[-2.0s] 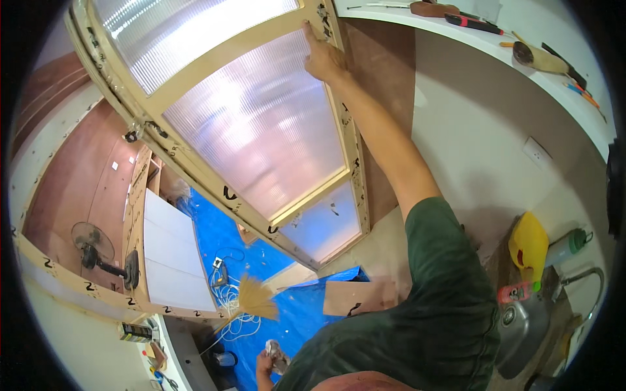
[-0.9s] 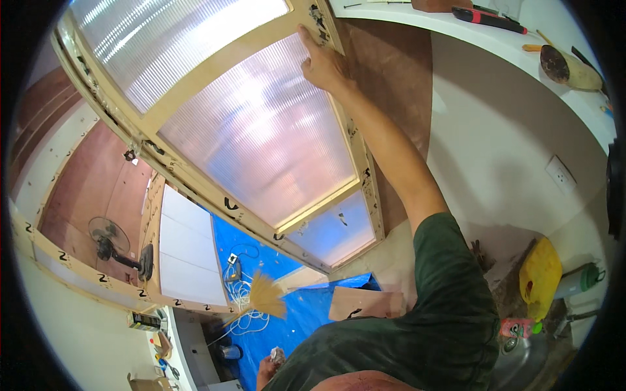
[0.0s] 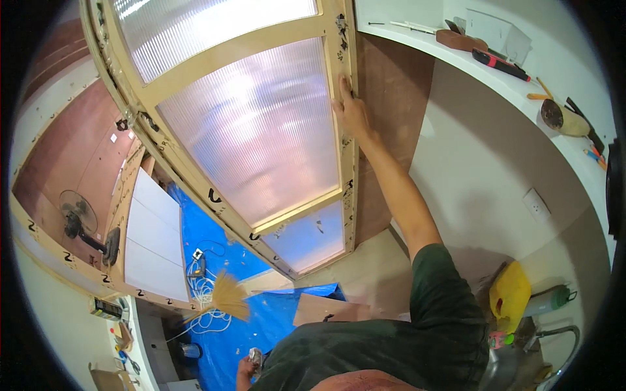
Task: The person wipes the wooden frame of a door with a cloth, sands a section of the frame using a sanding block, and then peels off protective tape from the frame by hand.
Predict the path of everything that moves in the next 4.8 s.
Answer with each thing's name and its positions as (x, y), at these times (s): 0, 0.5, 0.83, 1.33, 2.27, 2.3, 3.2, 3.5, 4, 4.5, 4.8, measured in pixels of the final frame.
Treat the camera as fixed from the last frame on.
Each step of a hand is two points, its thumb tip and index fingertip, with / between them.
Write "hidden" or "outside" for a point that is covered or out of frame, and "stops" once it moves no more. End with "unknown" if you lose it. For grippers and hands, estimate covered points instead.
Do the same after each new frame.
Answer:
white cloth: (256, 357) (256, 357) (250, 358) (224, 300) (199, 202) (203, 208) (354, 233) (332, 191) (236, 281) (290, 217) (309, 214)
left hand: (259, 361)/(256, 355) (261, 356)/(257, 356) (251, 367)/(247, 362) (218, 300)/(221, 289) (212, 210)/(214, 201) (218, 218)/(219, 209) (352, 256)/(351, 238) (264, 299)/(264, 292) (241, 388)/(242, 390) (238, 371)/(239, 373) (236, 378)/(238, 380)
right hand: (335, 101)/(345, 76) (330, 270)/(331, 269) (355, 323)/(358, 324) (341, 335)/(345, 334) (351, 357)/(351, 359) (353, 360)/(353, 362) (356, 236)/(359, 232) (338, 206)/(337, 190) (253, 277)/(249, 269) (289, 229)/(289, 215) (315, 224)/(311, 208)

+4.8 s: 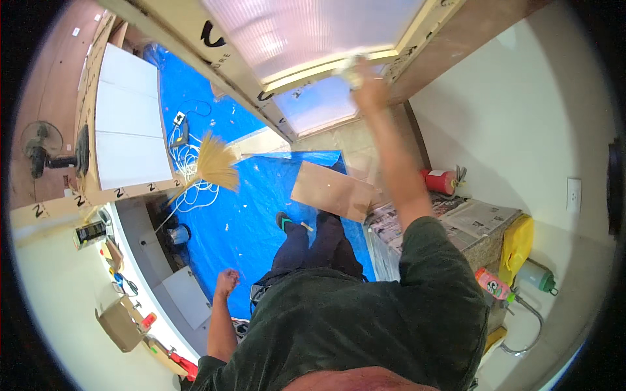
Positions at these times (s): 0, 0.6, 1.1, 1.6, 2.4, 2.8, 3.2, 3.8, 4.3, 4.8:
white cloth: (350, 70) (325, 74) (261, 99) (392, 56) hidden (423, 18) hidden outside hidden (414, 36)
left hand: (237, 274)/(238, 274) (239, 266)/(240, 266) (238, 272)/(241, 271) (246, 266)/(248, 267) (255, 246)/(259, 245) (260, 250)/(263, 248) (266, 256)/(269, 253) (266, 248)/(270, 245) (267, 248)/(271, 246) (258, 263)/(263, 261)
right hand: (356, 86)/(354, 64) (340, 91)/(331, 74) (279, 109)/(269, 90) (397, 77)/(393, 60) unknown

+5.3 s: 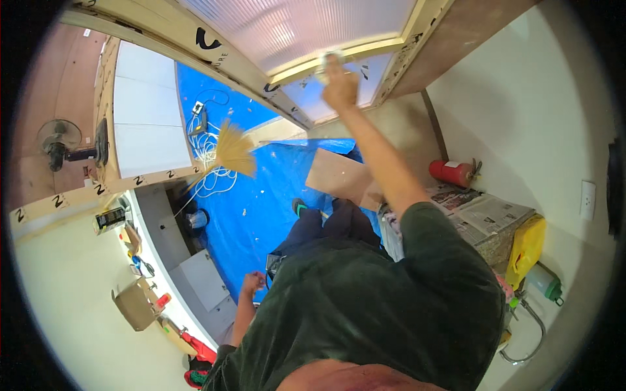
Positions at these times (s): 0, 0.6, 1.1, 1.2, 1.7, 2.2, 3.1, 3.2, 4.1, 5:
white cloth: (330, 62) (215, 52) outside outside hidden hidden hidden hidden hidden hidden
left hand: (260, 275)/(264, 275) (240, 221)/(243, 219) (239, 172)/(242, 168) (242, 174)/(247, 171) (241, 201)/(245, 199) (249, 212)/(252, 210) (260, 212)/(262, 212) (261, 206)/(262, 204) (260, 200)/(261, 193) (250, 207)/(248, 199)
right hand: (328, 82)/(327, 62) (212, 66)/(220, 46) unknown

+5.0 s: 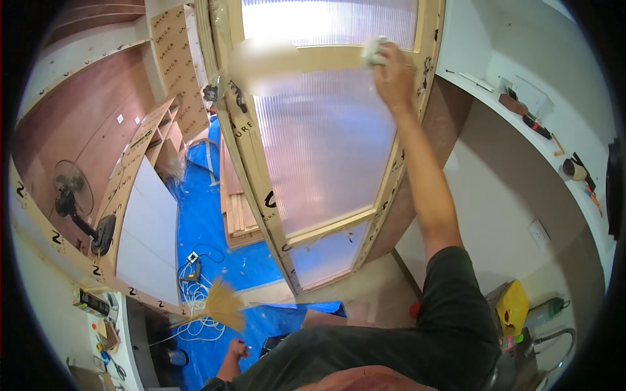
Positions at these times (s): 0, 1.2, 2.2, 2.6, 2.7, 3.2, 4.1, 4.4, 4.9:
white cloth: (375, 53) (375, 56) (285, 231) (327, 335) (330, 335) (362, 317) (375, 311) (375, 316) (385, 315)
left hand: (248, 347)/(245, 342) (247, 349)/(246, 340) (223, 339)/(222, 330) (220, 183)/(216, 176) (224, 123)/(220, 98) (261, 99)/(253, 59) (320, 88)/(294, 48) (290, 103)/(268, 63) (271, 106)/(267, 71)
right hand: (378, 62)/(379, 48) (381, 60)/(383, 50) (322, 207)/(325, 185) (341, 328)/(332, 322) (345, 327)/(337, 321) (369, 308)/(362, 304) (380, 301)/(374, 299) (381, 306)/(375, 305) (393, 314)/(386, 309)

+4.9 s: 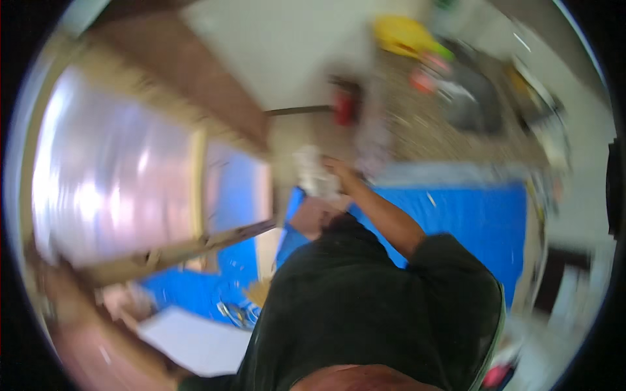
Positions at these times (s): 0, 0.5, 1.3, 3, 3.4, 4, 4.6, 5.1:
white cloth: (313, 172) (436, 147) (445, 134) (445, 134) (445, 134) (445, 134) hidden hidden
small brown wooden hand plane (sanding block): hidden hidden hidden hidden (76, 173) (95, 233) (52, 239) hidden
left hand: (60, 235)/(36, 235) (54, 211)/(34, 208) (52, 220)/(27, 211) (240, 263)/(223, 261) (150, 234)/(94, 255) (104, 254)/(83, 245) (72, 246)/(44, 246) unknown
right hand: (321, 159)/(312, 162) (435, 155)/(445, 146) (388, 63)/(386, 60) unknown

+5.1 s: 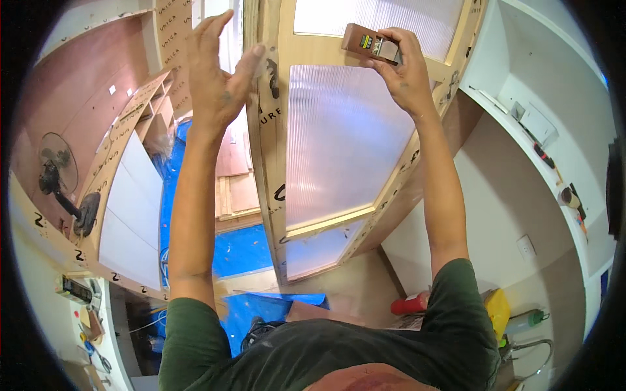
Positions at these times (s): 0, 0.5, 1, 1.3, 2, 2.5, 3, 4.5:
small brown wooden hand plane (sanding block): (372, 44) (354, 41) (332, 37) (325, 38) (313, 40) (300, 40) (305, 33) (351, 41)
left hand: (266, 51)/(236, 15) (282, 55)/(246, 19) (279, 57)/(244, 20) (281, 56)/(245, 20) (281, 56)/(245, 24) (261, 57)/(241, 24) (261, 58)/(237, 26) (276, 57)/(241, 25)
right hand: (371, 62)/(383, 35) (366, 61)/(362, 26) (348, 60)/(342, 25) (340, 58)/(333, 24) (333, 58)/(321, 24) (311, 55)/(304, 25) (318, 48)/(313, 16) (356, 59)/(355, 28)

